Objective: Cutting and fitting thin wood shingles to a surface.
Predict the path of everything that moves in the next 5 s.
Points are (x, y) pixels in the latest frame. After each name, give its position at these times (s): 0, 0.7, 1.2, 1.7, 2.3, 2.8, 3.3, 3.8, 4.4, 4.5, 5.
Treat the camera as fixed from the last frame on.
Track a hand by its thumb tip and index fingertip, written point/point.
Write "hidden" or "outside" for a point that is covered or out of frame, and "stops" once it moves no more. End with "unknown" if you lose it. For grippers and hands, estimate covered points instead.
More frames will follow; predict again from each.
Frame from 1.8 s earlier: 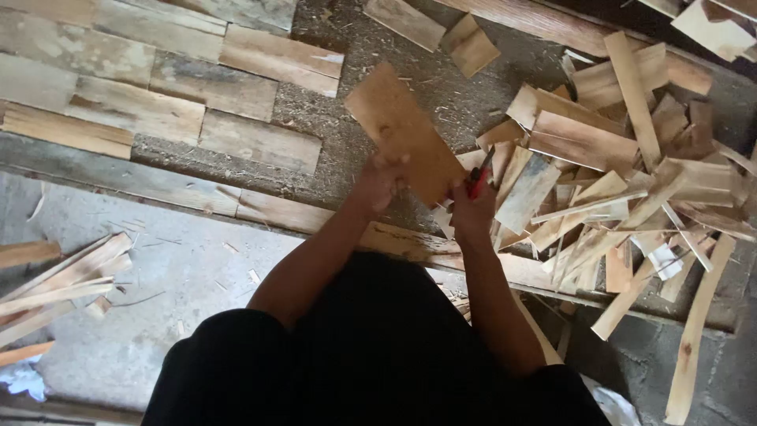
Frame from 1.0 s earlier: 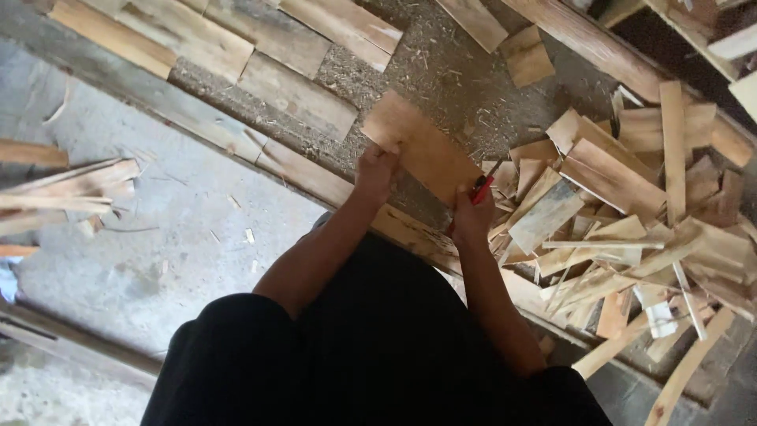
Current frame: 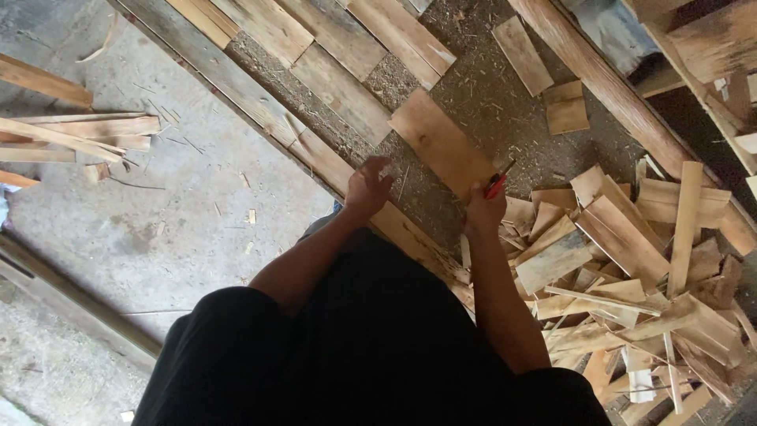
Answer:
thin tan wood shingle with a knot: (444, 146) (435, 103) (432, 101) (431, 99) (430, 98) (428, 98) (425, 95) (419, 91) stops
red utility knife: (496, 183) (487, 140) (484, 137) (483, 135) (484, 135) (486, 135) (484, 135) (451, 96) (416, 60) (415, 59) (436, 68)
left hand: (390, 178)/(388, 160) (408, 135)/(402, 103) (409, 131)/(402, 96) (408, 133)/(402, 96) (400, 132)/(402, 95) (399, 131)/(399, 94) (401, 130)/(404, 97) (401, 133)/(403, 99) (396, 134)/(402, 98) (399, 134)/(403, 98) (400, 139)/(404, 101)
right hand: (475, 183)/(486, 176) (469, 140)/(481, 132) (467, 137)/(476, 131) (465, 134)/(477, 129) (465, 135)/(474, 132) (472, 138)/(483, 134) (469, 137)/(476, 141) (447, 99)/(456, 93) (426, 71)/(426, 61) (425, 67)/(425, 56) (434, 82)/(442, 67)

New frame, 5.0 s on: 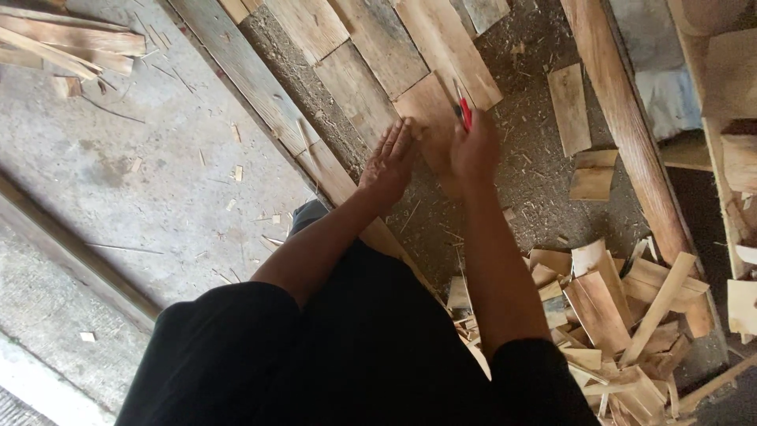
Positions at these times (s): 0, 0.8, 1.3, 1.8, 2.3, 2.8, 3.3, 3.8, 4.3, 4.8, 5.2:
thin tan wood shingle with a knot: (433, 128) (439, 130) (485, 186) (469, 195) (469, 194) (464, 190) stops
red utility knife: (464, 110) (474, 136) (506, 214) (512, 232) (493, 228) (500, 195) (498, 192) (500, 197) (516, 197) (504, 197) (500, 193)
left hand: (404, 172)/(419, 136) (411, 169)/(414, 127) (405, 160)/(412, 124) (416, 222)/(433, 210) (430, 246)/(454, 223) (429, 234)/(453, 210) (437, 225)/(450, 212) (429, 229)/(443, 212) (427, 238)/(457, 217) (433, 228)/(454, 212) (435, 229)/(453, 212)
right hand: (457, 124)/(470, 110) (463, 150)/(480, 148) (493, 210)/(489, 221) (495, 231)/(496, 237) (486, 231)/(517, 223) (482, 200)/(511, 188) (489, 195)/(508, 183) (495, 198)/(506, 188) (511, 208)/(533, 189) (497, 203)/(518, 187) (495, 196)/(510, 186)

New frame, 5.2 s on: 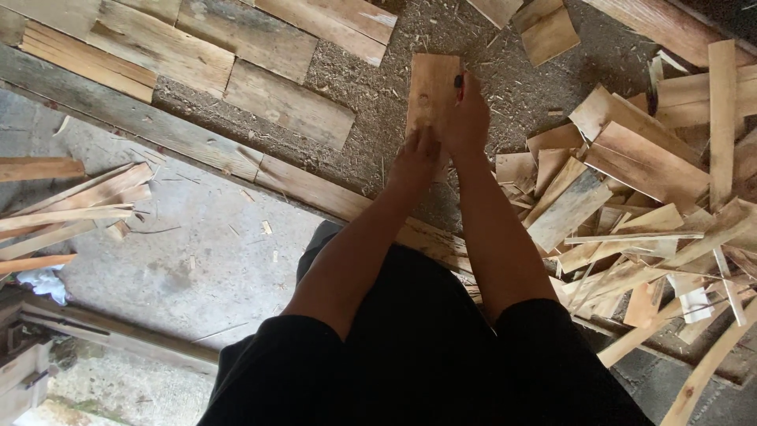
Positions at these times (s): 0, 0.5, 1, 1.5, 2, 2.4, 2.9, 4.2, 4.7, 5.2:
red utility knife: (459, 85) (458, 76) (448, 80) (452, 76) (451, 78) (451, 82) (452, 85) (452, 90) (457, 101) (458, 116)
right hand: (455, 92)/(465, 71) (458, 101)/(465, 67) (456, 104)/(459, 66) (458, 99)/(458, 65) (452, 98)/(450, 74) (456, 103)/(456, 70) (456, 109)/(457, 75) (458, 111)/(457, 78) (459, 115)/(460, 95) (460, 135)/(460, 108)

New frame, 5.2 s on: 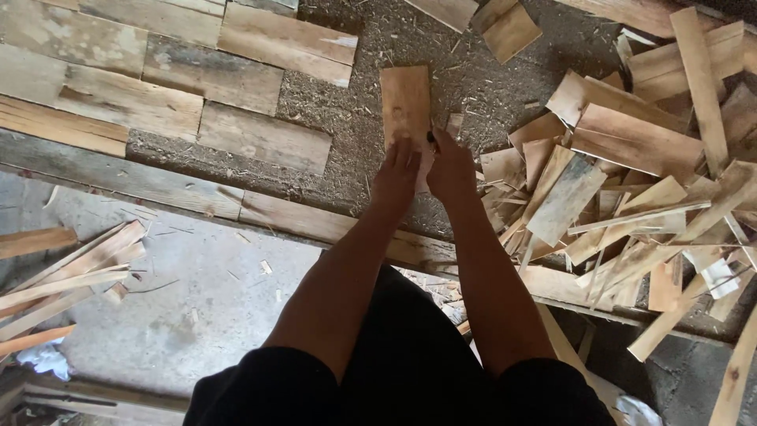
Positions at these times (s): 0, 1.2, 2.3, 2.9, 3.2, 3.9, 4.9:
thin tan wood shingle with a knot: (407, 127) (406, 123) (408, 127) (415, 131) (407, 135) (346, 136) (296, 105)
red utility knife: (432, 138) (434, 175) (435, 219) (456, 158) (442, 148) (386, 124) (335, 87)
left hand: (407, 180)/(415, 148) (403, 172)/(417, 147) (405, 175)/(418, 154) (406, 182)/(410, 156) (409, 191)/(399, 164) (382, 184)/(351, 165) (347, 148)/(306, 131)
right hand: (437, 156)/(432, 130) (439, 197)/(432, 172) (447, 233)/(440, 205) (448, 169)/(454, 150) (438, 160)/(443, 132) (383, 138)/(388, 121) (342, 102)/(332, 88)

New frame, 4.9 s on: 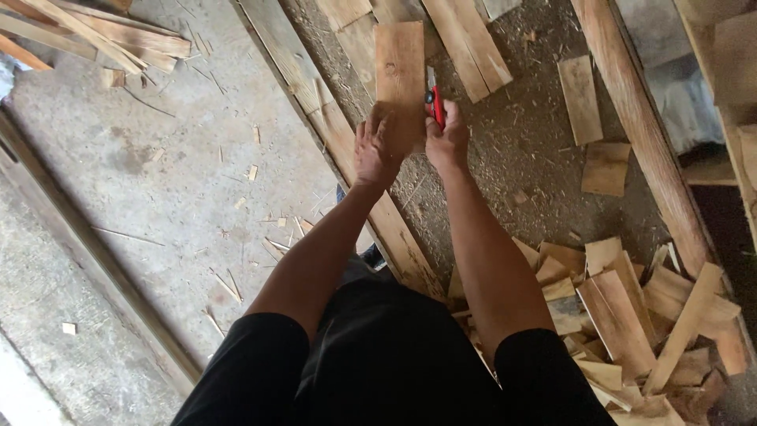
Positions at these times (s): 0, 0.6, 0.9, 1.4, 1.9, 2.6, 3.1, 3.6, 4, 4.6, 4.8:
red utility knife: (436, 104) (446, 99) (434, 68) (427, 53) (427, 50) (437, 40) (438, 64) (442, 93) (441, 108) (440, 134) (442, 142)
left hand: (404, 151)/(392, 111) (421, 157)/(400, 113) (425, 160)/(413, 105) (415, 151)/(410, 102) (420, 148)/(410, 99) (415, 145)/(415, 110) (413, 147)/(418, 111) (414, 146)/(417, 107) (417, 143)/(415, 108) stops
right hand: (430, 118)/(434, 102) (437, 109)/(445, 94) (432, 81)/(441, 46) (430, 65)/(433, 33) (429, 65)/(432, 33) (443, 51)/(441, 28) (443, 69)/(437, 48) (445, 100)/(441, 80) (444, 113)/(439, 92) (443, 150)/(443, 124) (440, 151)/(445, 128)

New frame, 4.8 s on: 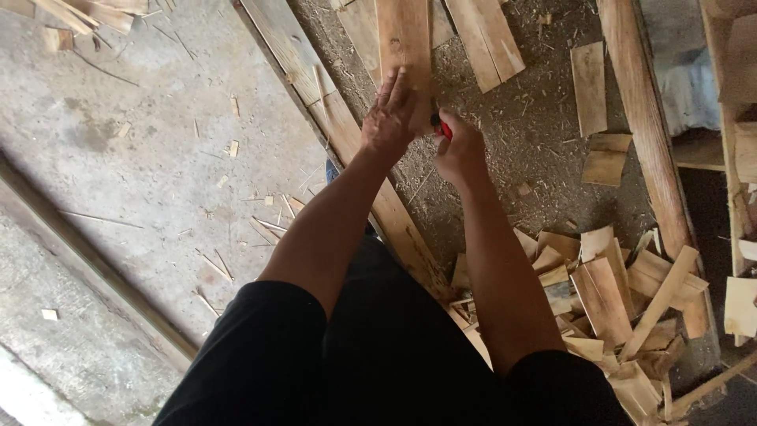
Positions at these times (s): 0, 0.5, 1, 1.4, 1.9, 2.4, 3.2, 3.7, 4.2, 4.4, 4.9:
red utility knife: (441, 125) (439, 140) (440, 154) (435, 163) (448, 115) (438, 79) (438, 80) (442, 87) (443, 95) (446, 104) (442, 117)
left hand: (409, 120)/(416, 87) (414, 135)/(416, 88) (415, 137)/(416, 90) (407, 127)/(416, 90) (414, 130)/(420, 96) (426, 143)/(425, 91) (416, 125)/(426, 92) (409, 132)/(420, 98) stops
right hand: (439, 135)/(445, 110) (438, 154)/(442, 126) (438, 169)/(441, 141) (434, 192)/(438, 152) (446, 123)/(450, 101) (438, 93)/(443, 64) (439, 94)/(442, 61) (445, 95)/(445, 69) (446, 107)/(443, 81) (446, 112)/(446, 85) (445, 130)/(443, 104)

